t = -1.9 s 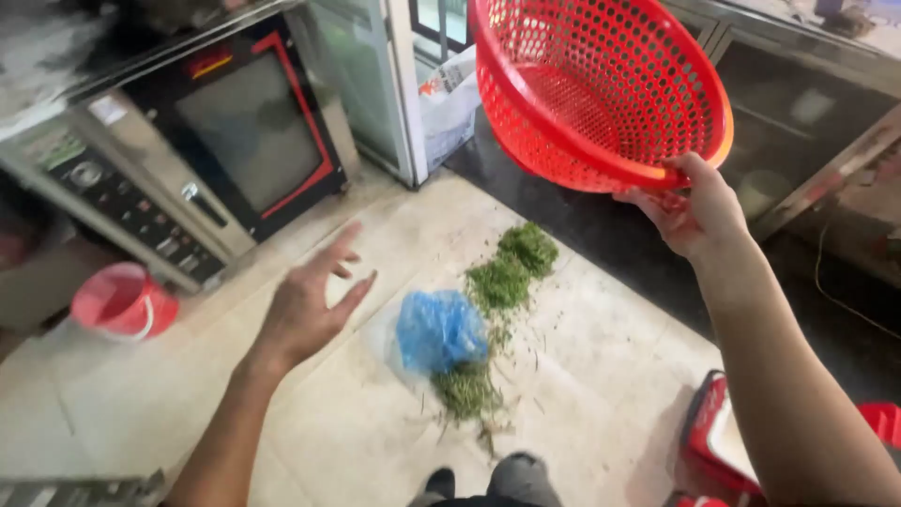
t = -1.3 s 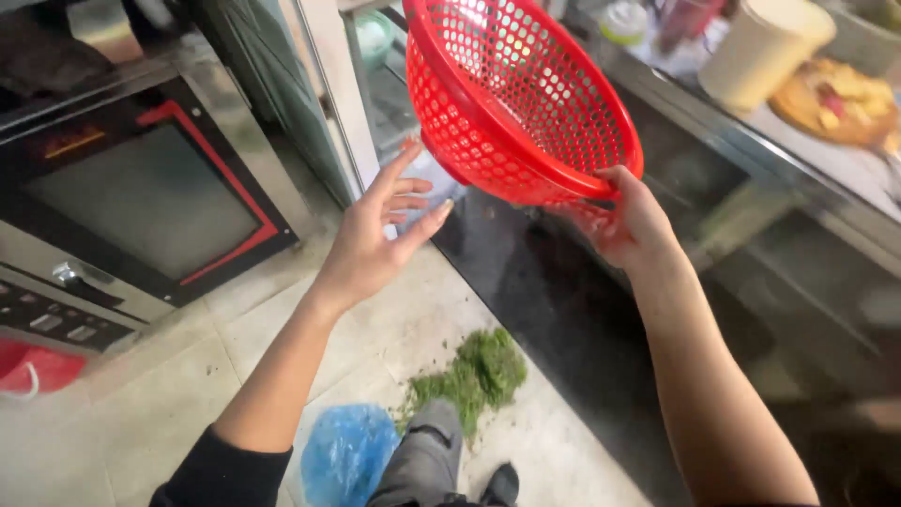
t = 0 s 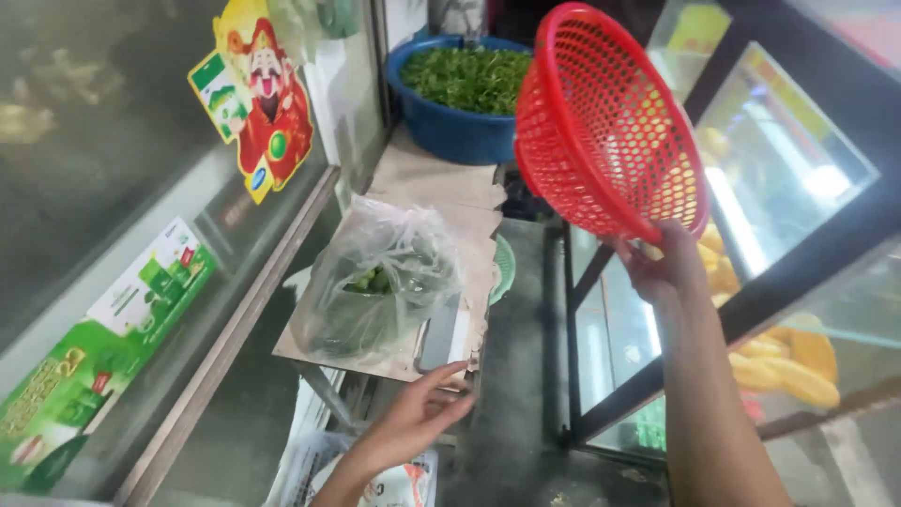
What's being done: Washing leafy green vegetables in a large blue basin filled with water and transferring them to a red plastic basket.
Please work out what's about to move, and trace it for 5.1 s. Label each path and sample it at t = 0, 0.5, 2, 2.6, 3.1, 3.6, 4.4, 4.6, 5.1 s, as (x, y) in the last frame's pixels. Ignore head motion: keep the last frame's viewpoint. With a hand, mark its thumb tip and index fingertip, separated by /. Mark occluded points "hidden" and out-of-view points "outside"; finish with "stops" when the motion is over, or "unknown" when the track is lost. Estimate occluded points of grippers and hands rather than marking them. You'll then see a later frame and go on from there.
red plastic basket: (610, 127) (633, 37) outside outside outside (500, 37) (478, 53) (483, 47) (475, 54)
large blue basin: (462, 96) (462, 96) (481, 114) (468, 125) (471, 109) (474, 91) stops
metal tap knob: hidden hidden hidden (413, 72) (413, 72) (413, 72) (410, 95) (404, 118) (399, 101)
left hand: (471, 401)/(472, 363) (563, 220)/(535, 210) (446, 113)/(447, 121) (435, 130)/(432, 147) unknown
right hand: (642, 225)/(650, 210) (648, 97)/(645, 107) (547, 40)/(549, 48) (546, 36)/(541, 36) (545, 51)/(536, 56) (534, 54)/(542, 53) (506, 39)/(509, 49) (512, 35)/(515, 44) (501, 37)/(502, 48)

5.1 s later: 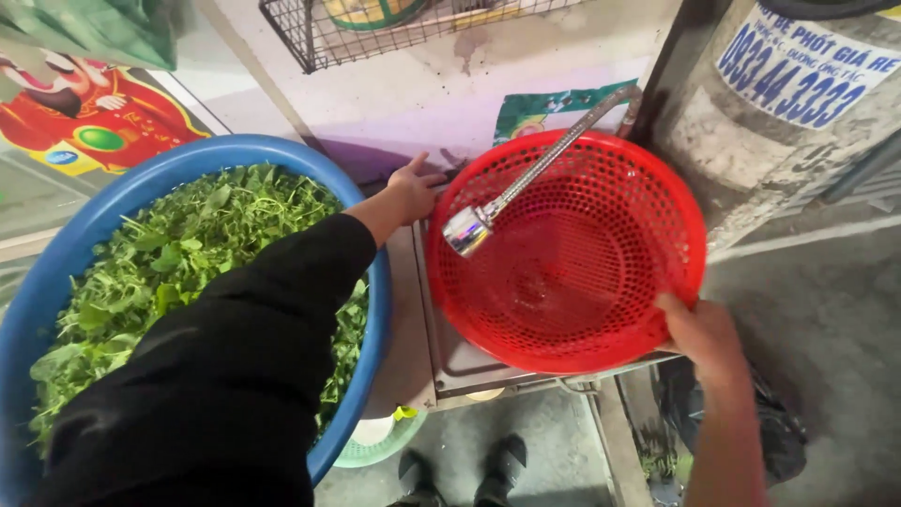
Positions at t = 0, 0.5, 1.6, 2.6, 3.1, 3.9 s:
red plastic basket: (566, 253) (521, 257) (512, 248) stops
left hand: (404, 225)/(438, 213) (552, 113)/(531, 145) (123, 419)/(108, 328) (221, 342)/(231, 296) (38, 392)/(63, 356) (201, 354)/(218, 333)
right hand: (658, 298)/(654, 312) (598, 294)/(610, 344) (364, 288)/(352, 228) (252, 335)/(263, 331) (84, 429)/(97, 370) (159, 365)/(182, 322)

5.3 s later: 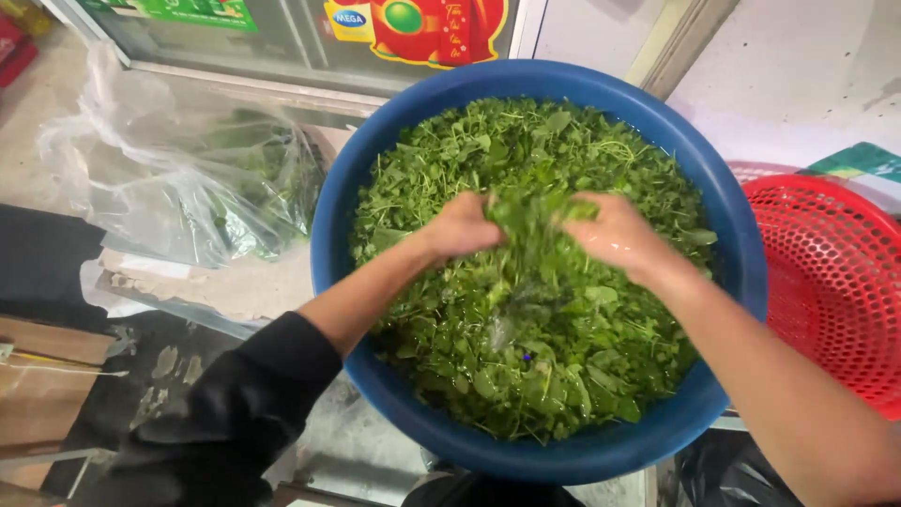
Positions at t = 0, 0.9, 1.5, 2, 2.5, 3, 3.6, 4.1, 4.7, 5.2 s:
handful of leafy greens: hidden hidden (549, 231) (620, 172) (636, 191) outside (797, 256) (802, 277) stops
left hand: (505, 251)/(508, 230) (468, 341)/(475, 266) (526, 230)/(516, 213) (650, 90)/(677, 142) (463, 205)/(429, 237) (487, 247)/(471, 219) (528, 241)/(519, 219) (538, 236)/(523, 215) (555, 402)/(568, 304) (483, 296)/(476, 292)
right hand: (557, 218)/(573, 204) (556, 319)/(536, 246) (538, 245)/(549, 207) (577, 174)/(602, 145) (656, 186)/(654, 190) outside (821, 243)/(850, 225) (857, 254)/(852, 244) (723, 347)/(705, 261) (590, 316)/(573, 282)

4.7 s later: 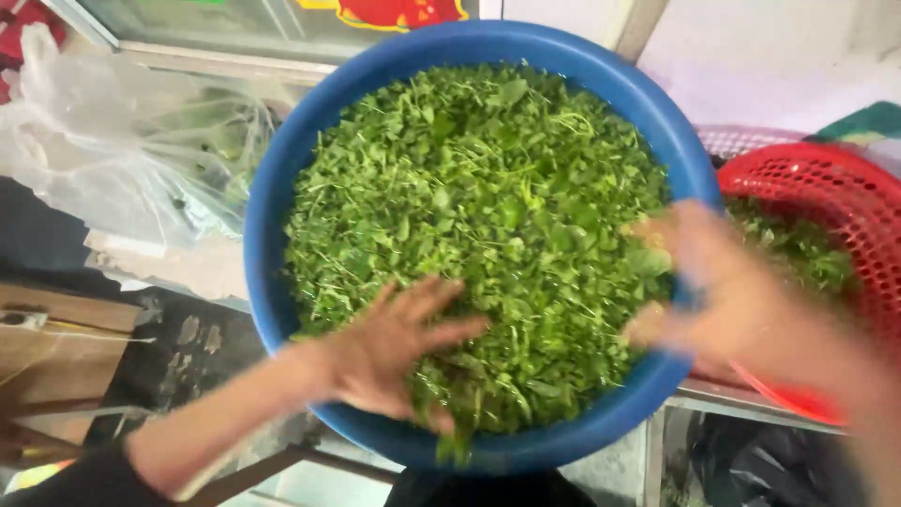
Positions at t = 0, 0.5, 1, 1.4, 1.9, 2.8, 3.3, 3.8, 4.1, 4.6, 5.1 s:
left hand: (458, 412)/(494, 306) (450, 285)/(447, 279) (460, 191)/(468, 201) (414, 281)/(424, 187) (440, 215)/(443, 185) (401, 284)/(421, 203) (443, 263)/(435, 251) (436, 194)/(428, 117) (394, 200)/(378, 160) (424, 277)/(418, 242) (427, 100)/(471, 109)
right hand: (674, 355)/(663, 259) (547, 311)/(536, 274) (475, 252)/(489, 170) (510, 263)/(503, 188) (502, 210)/(520, 207) (457, 256)/(475, 184) (506, 259)/(519, 235) (484, 176)/(539, 163) (491, 187)/(547, 191) (476, 259)/(486, 244) (472, 181)/(514, 109)

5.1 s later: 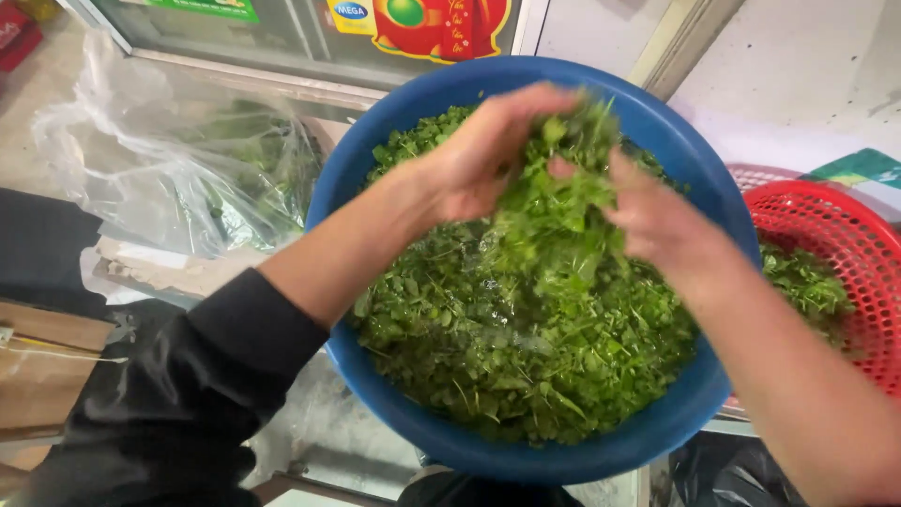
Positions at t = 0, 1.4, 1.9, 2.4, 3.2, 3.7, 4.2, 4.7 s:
handful of leafy greens: (560, 197) outside (824, 313) (818, 305) stops
left hand: (573, 120)/(589, 131) (492, 215)/(475, 204) (518, 219)/(504, 195) (479, 223)/(465, 192) (483, 284)/(479, 264) (520, 195)/(507, 181) (493, 254)/(477, 196) (482, 273)/(478, 248)
right hand: (563, 197)/(593, 133) (872, 296)/(898, 260) (812, 345)/(823, 300) outside (550, 294)/(546, 226) (487, 211)/(525, 168) (569, 265)/(549, 208) (554, 256)/(555, 241)

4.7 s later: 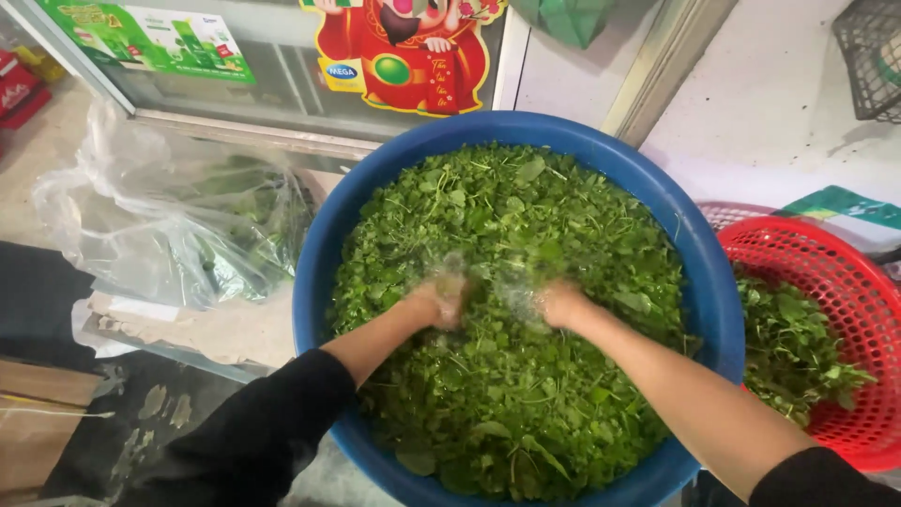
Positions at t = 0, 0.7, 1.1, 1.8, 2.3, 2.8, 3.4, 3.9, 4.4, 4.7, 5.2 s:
handful of leafy greens: hidden hidden hidden (541, 236) (557, 210) (687, 180) (830, 298) (822, 318) stops
left hand: (474, 319)/(469, 294) (488, 233)/(465, 232) (456, 340)/(451, 263) (535, 186)/(544, 196) (557, 127)/(572, 179) (463, 242)/(442, 233) (480, 273)/(452, 255) (479, 265)/(458, 245) (433, 229)/(410, 192) (480, 273)/(484, 203) (498, 260)/(488, 262)
right hand: (542, 304)/(543, 288) (559, 232)/(583, 212) (539, 325)/(526, 281) (562, 244)/(569, 233) (575, 194)/(576, 191) (729, 199)/(731, 200) (826, 291)/(838, 272) (838, 323)/(845, 305) (656, 230)/(659, 214) (500, 248)/(523, 199) (541, 273)/(540, 238)

